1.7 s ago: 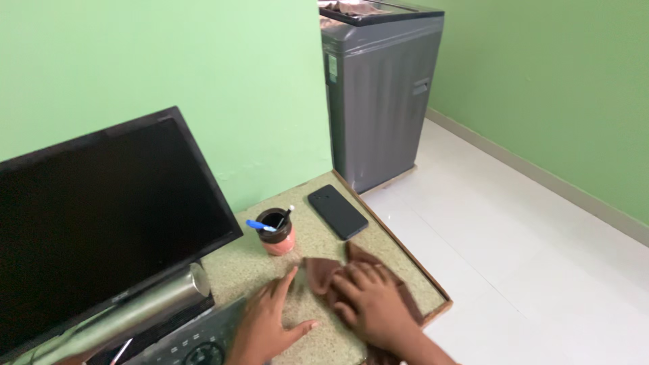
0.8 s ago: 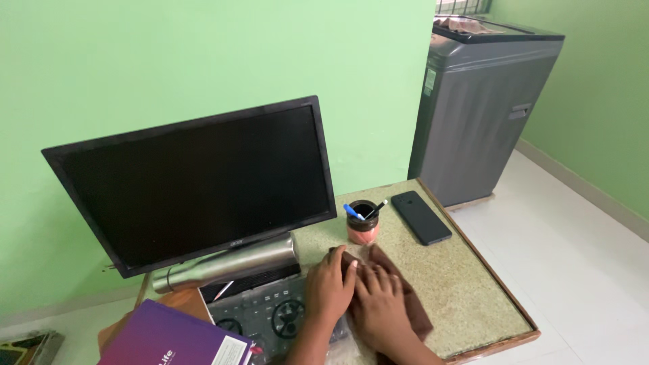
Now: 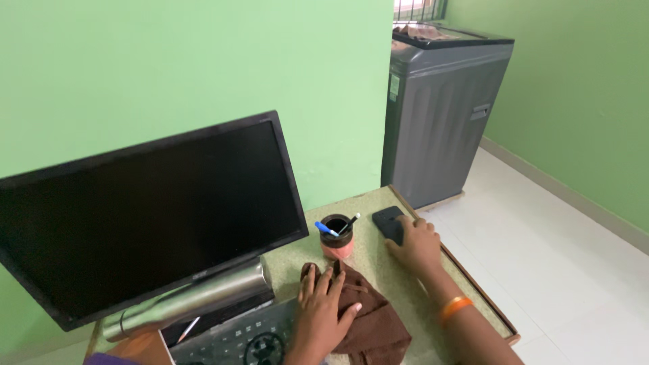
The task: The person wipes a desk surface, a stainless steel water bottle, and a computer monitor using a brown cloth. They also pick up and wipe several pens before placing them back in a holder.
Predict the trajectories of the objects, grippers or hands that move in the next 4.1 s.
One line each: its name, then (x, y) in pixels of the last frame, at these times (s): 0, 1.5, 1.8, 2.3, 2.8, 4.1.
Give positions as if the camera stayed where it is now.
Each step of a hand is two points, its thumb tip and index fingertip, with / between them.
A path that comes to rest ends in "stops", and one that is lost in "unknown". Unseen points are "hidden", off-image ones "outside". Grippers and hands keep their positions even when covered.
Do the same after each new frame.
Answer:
black smartphone: (396, 227) (450, 292) stops
pink and black pen holder with pens: (336, 236) (380, 199) (386, 199) (387, 199) (393, 205) (393, 205)
stainless steel water bottle: (191, 299) (191, 299) (191, 299) (191, 299) (191, 299) (272, 263)
left hand: (357, 306)/(340, 272) (343, 235)/(332, 224) (340, 237)/(332, 228) (339, 237)/(330, 229) (298, 242)/(292, 226) (291, 290)/(269, 266)
right hand: (388, 244)/(402, 219) (367, 209)/(391, 190) (371, 207)/(394, 190) (371, 209)/(399, 192) (330, 251)/(344, 228) (360, 302)/(352, 287)

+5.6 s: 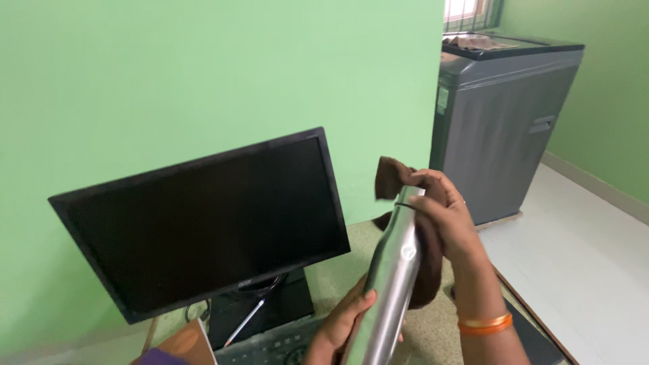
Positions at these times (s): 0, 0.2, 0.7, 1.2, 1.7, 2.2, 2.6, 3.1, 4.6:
brown cloth: (421, 228) (388, 225) (402, 261) (358, 244) (431, 259) (417, 281) (416, 280) (381, 280) (329, 252)
stainless steel water bottle: (391, 284) (400, 283) (376, 263) (349, 248) (395, 274) (397, 263) (400, 240) (367, 213) (282, 251)
left hand: (372, 293)/(389, 268) (368, 296)/(406, 291) (372, 284)/(366, 247) (359, 279)/(337, 240) (373, 298)/(394, 267) (361, 306)/(375, 276) (361, 290)/(380, 261) (372, 284)/(337, 240) (305, 274)/(297, 255)
right hand: (411, 197)/(413, 176) (434, 221)/(407, 224) (412, 223)/(403, 211) (353, 271)/(349, 242) (444, 216)/(416, 193) (430, 231)/(400, 208) (432, 225)/(384, 223) (373, 248)/(387, 206) (340, 258)/(346, 218)

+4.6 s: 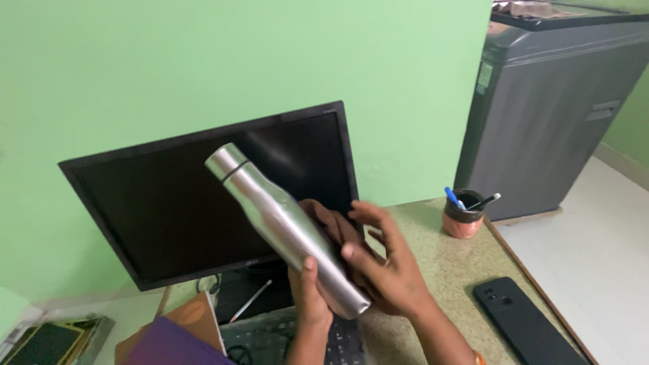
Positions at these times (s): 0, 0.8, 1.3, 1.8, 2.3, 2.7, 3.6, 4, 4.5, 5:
brown cloth: (340, 235) (324, 247) (347, 234) (470, 202) (423, 210) (377, 246) (375, 203) (346, 229) (397, 303) (422, 289)
stainless steel water bottle: (289, 231) (243, 250) (253, 210) (398, 244) (406, 281) (403, 272) (337, 203) (278, 214) (302, 213) (362, 208)
left hand: (309, 260)/(303, 237) (310, 265)/(251, 258) (307, 266)/(266, 238) (403, 310)/(373, 231) (354, 300)/(392, 294) (345, 303)/(389, 281) (343, 256)/(326, 217) (337, 270)/(302, 238) (352, 258)/(301, 232) (366, 256)/(343, 222)
right hand: (346, 247)/(356, 203) (334, 264)/(334, 243) (338, 284)/(348, 243) (416, 220)/(473, 183) (504, 219)/(459, 197) (471, 243)/(399, 227) (364, 266)/(364, 215) (359, 261)/(362, 225) (370, 256)/(371, 263) (374, 278)/(366, 224)

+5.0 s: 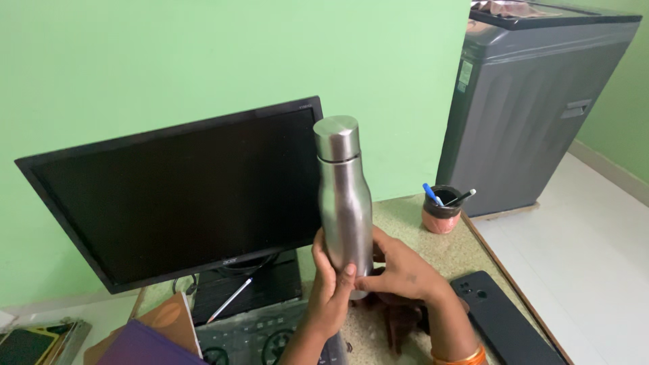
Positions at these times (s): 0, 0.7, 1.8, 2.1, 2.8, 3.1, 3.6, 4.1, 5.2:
stainless steel water bottle: (346, 211) (402, 191) (400, 184) (399, 187) (402, 181) (398, 178) (396, 178) (389, 183) (388, 207)
left hand: (348, 261)/(326, 225) (380, 285)/(375, 258) (366, 270)/(349, 242) (365, 267)/(346, 241) (361, 266)/(344, 239) (360, 265)/(343, 238) (359, 264)/(342, 237) (356, 263)/(340, 239) (356, 263)/(346, 243)
right hand: (356, 283)/(350, 227) (382, 234)/(410, 201) (381, 234)/(418, 200) (380, 234)/(420, 196) (379, 227)/(417, 202) (378, 228)/(415, 200) (379, 229)/(420, 198) (379, 230)/(419, 195) (392, 250)/(420, 220)

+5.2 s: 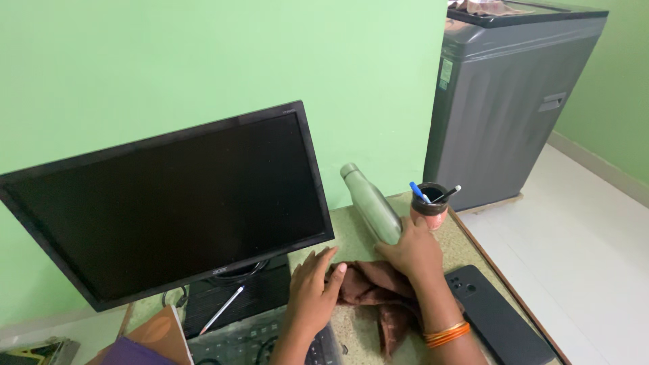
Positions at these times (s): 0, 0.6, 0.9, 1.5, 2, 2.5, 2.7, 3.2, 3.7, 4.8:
brown cloth: (383, 292) (383, 292) (383, 292) (383, 292) (383, 292) (383, 292) (383, 292) (362, 306) (352, 283) (387, 268)
stainless steel water bottle: (373, 208) (381, 215) (397, 233) stops
light gray pencil: (221, 310) (221, 310) (221, 310) (208, 324) (198, 335) (239, 301) (273, 294) (312, 257) hidden (349, 273)
left hand: (343, 265)/(333, 245) (340, 264)/(332, 245) (312, 251)/(333, 241) (244, 330)/(227, 301) outside (245, 345)/(236, 321) (291, 295)/(299, 289) (309, 269)/(316, 259) (328, 289)/(327, 268) (345, 280)/(359, 282)
right hand: (379, 250)/(405, 219) (382, 255)/(413, 222) (362, 220)/(392, 187) (277, 321)/(278, 318) (231, 326)/(210, 313) (262, 314)/(262, 304) (294, 322)/(287, 300) (358, 268)/(358, 271) (335, 253)/(342, 237) (409, 223)/(386, 224)

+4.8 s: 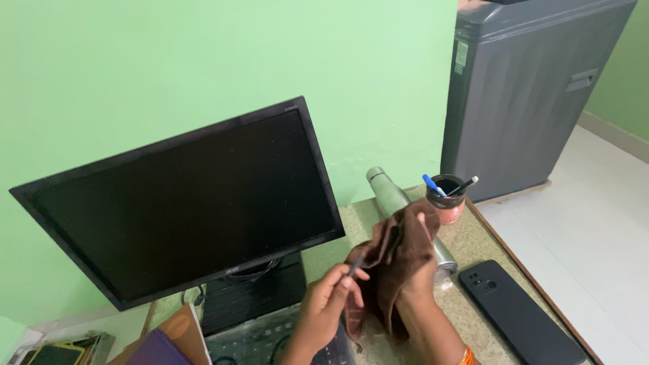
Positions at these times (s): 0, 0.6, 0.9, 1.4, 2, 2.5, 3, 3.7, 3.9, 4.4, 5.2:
brown cloth: (393, 262) (359, 292) (350, 294) (354, 296) (358, 301) (349, 302) (351, 307) (348, 299) (364, 294) (373, 289) (373, 289)
light gray pencil: (355, 268) hidden hidden hidden (311, 266) (294, 264) (295, 264) (308, 252) (312, 249) (316, 256) (321, 261)
left hand: (351, 275)/(367, 276) (321, 259)/(327, 253) (330, 265)/(328, 255) (324, 264)/(325, 263) (293, 260)/(296, 258) (272, 255)/(272, 259) (282, 255)/(286, 250) (329, 267)/(330, 244) (312, 260)/(323, 248) (315, 266)/(329, 263) (322, 268)/(334, 268)
right hand: (416, 214)/(392, 216) (349, 243)/(353, 225) (338, 249)/(334, 245) (331, 254)/(327, 253) (335, 252)/(331, 255) (330, 271)/(328, 254) (320, 280)/(318, 268) (336, 244)/(327, 240) (350, 267)/(347, 246) (358, 351)/(354, 346) (378, 300)/(365, 285)

